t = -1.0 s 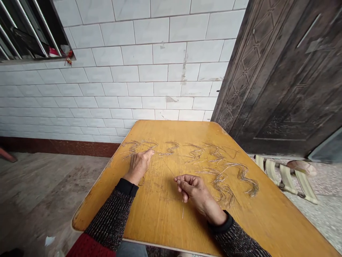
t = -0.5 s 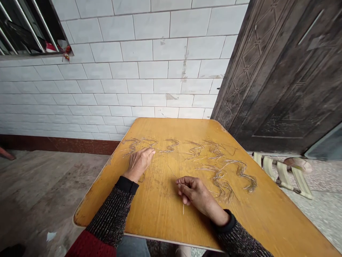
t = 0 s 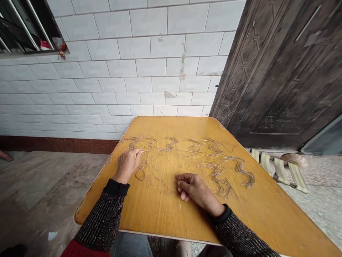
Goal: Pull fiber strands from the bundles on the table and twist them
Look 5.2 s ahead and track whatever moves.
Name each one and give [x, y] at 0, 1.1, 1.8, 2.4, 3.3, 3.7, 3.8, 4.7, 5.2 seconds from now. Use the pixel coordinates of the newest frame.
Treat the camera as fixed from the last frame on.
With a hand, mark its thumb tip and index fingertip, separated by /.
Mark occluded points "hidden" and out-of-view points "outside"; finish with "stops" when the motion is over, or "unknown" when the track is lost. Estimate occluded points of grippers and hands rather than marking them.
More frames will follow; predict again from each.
thin fiber strand: [176, 178] [169, 165] [166, 175] [165, 174] [161, 178] [158, 179] [160, 177] [176, 134] [180, 129]
left hand: [141, 152]/[142, 152] [168, 160]/[169, 162] [163, 156]/[162, 158] [159, 152]/[160, 156] [154, 150]/[154, 154] [153, 149]/[152, 154] [150, 147]/[150, 152] [173, 185]/[180, 184] unknown
right hand: [177, 183]/[176, 182] [170, 175]/[170, 168] [165, 186]/[165, 190] [163, 187]/[164, 190] [158, 195]/[161, 199] [156, 196]/[160, 201] [158, 191]/[160, 194] [177, 134]/[175, 136] [177, 129]/[178, 130]

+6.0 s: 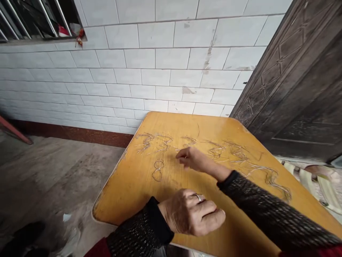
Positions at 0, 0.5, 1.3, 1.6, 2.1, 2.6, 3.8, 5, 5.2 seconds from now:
looped fiber strand: [158, 170] [158, 169] [165, 170] [167, 167] [176, 127] [171, 124] stops
left hand: [216, 218]/[220, 215] [159, 191]/[168, 187] [162, 159]/[162, 156] [164, 156]/[163, 153] [164, 158]/[171, 157] [165, 163]/[171, 165] [243, 199]/[252, 194] [234, 196]/[241, 201] [233, 195]/[240, 200]
right hand: [182, 160]/[178, 162] [167, 175]/[166, 177] [174, 173]/[176, 177] [174, 171]/[175, 176] [177, 129]/[178, 132] [176, 122]/[178, 124] [264, 191]/[258, 190] [251, 167]/[250, 171] [249, 168]/[251, 174]

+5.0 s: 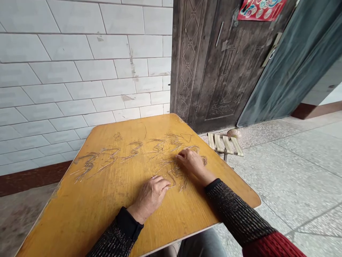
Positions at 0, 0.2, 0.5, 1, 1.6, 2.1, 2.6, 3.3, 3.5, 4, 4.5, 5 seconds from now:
long pale fiber strand: [177, 163] [177, 162] [178, 164] [156, 181] [146, 174] [151, 173] [154, 171] [160, 176] [156, 174] [153, 175] [156, 170] [161, 175]
left hand: [166, 187]/[172, 188] [166, 187]/[172, 188] [164, 186]/[170, 187] [144, 171]/[149, 172] [145, 177]/[147, 185] [152, 181]/[153, 186] [155, 184]/[160, 185] [162, 193]/[167, 196] [157, 186]/[165, 188] [153, 180]/[159, 187] [155, 181]/[159, 190] [161, 192]/[164, 202]
right hand: [178, 155]/[179, 159] [176, 156]/[179, 161] [178, 152]/[181, 159] [150, 154]/[154, 161] [141, 161]/[147, 165] [146, 156]/[150, 162] [155, 148]/[158, 154] [158, 146]/[161, 152] [154, 149]/[158, 155] [149, 153]/[153, 160] [154, 147]/[157, 155] [159, 145]/[162, 152]

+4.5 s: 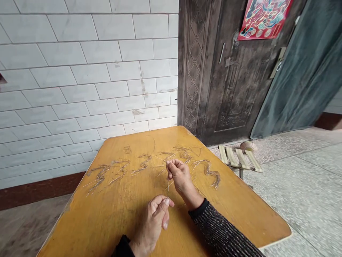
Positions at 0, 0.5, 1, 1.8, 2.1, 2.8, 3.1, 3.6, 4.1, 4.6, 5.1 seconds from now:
long pale fiber strand: [168, 186] [173, 191] [169, 191] [160, 211] [160, 209] [161, 208] [156, 202] [160, 217] [158, 219] [155, 212] [153, 203]
left hand: [168, 198]/[172, 208] [174, 210]/[177, 223] unknown
right hand: [166, 162]/[169, 170] [171, 159]/[174, 167] [170, 160]/[174, 168] [150, 186]/[152, 190] [149, 188]/[151, 193] [151, 182]/[155, 189] [150, 185]/[153, 194] [148, 187]/[153, 198] [148, 187]/[152, 196] [147, 188]/[150, 196] [148, 194]/[149, 201]

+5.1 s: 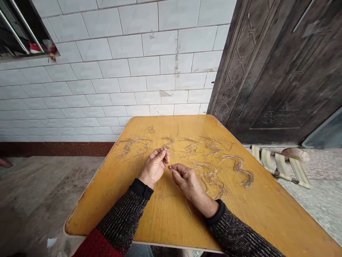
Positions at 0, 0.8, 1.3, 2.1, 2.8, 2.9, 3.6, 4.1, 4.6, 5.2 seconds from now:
long pale fiber strand: [175, 178] [169, 168] [166, 171] [173, 166] [171, 168] [171, 168] [171, 165] [172, 152] [191, 192] [193, 186]
left hand: [167, 153]/[166, 151] [167, 151]/[166, 152] [161, 149]/[159, 150] [173, 157]/[173, 155] [172, 158]/[169, 154] [172, 158]/[170, 154] [157, 146]/[156, 144] [164, 150]/[164, 149] [172, 162]/[177, 160] [168, 161]/[170, 160]
right hand: [171, 170]/[171, 176] [172, 172]/[172, 179] [169, 175]/[171, 183] [173, 165]/[177, 177] [172, 168]/[174, 177] [171, 169]/[174, 178] [172, 166]/[172, 173] [176, 163]/[175, 158] [182, 159]/[182, 163] [181, 160]/[183, 165]

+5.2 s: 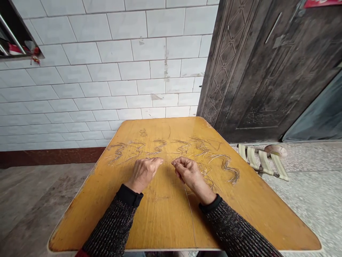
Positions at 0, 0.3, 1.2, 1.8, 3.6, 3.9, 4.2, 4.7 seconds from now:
long pale fiber strand: [184, 187] [185, 179] [170, 173] [171, 133] hidden hidden hidden hidden
left hand: [160, 164]/[162, 164] [148, 155]/[150, 154] [142, 152]/[144, 151] [144, 170]/[153, 162] [150, 176]/[158, 177] [149, 174]/[157, 172] [147, 172]/[154, 170] [146, 172]/[153, 171]
right hand: [172, 162]/[174, 167] [178, 158]/[178, 162] [170, 175]/[169, 175] [171, 131]/[170, 133] unknown

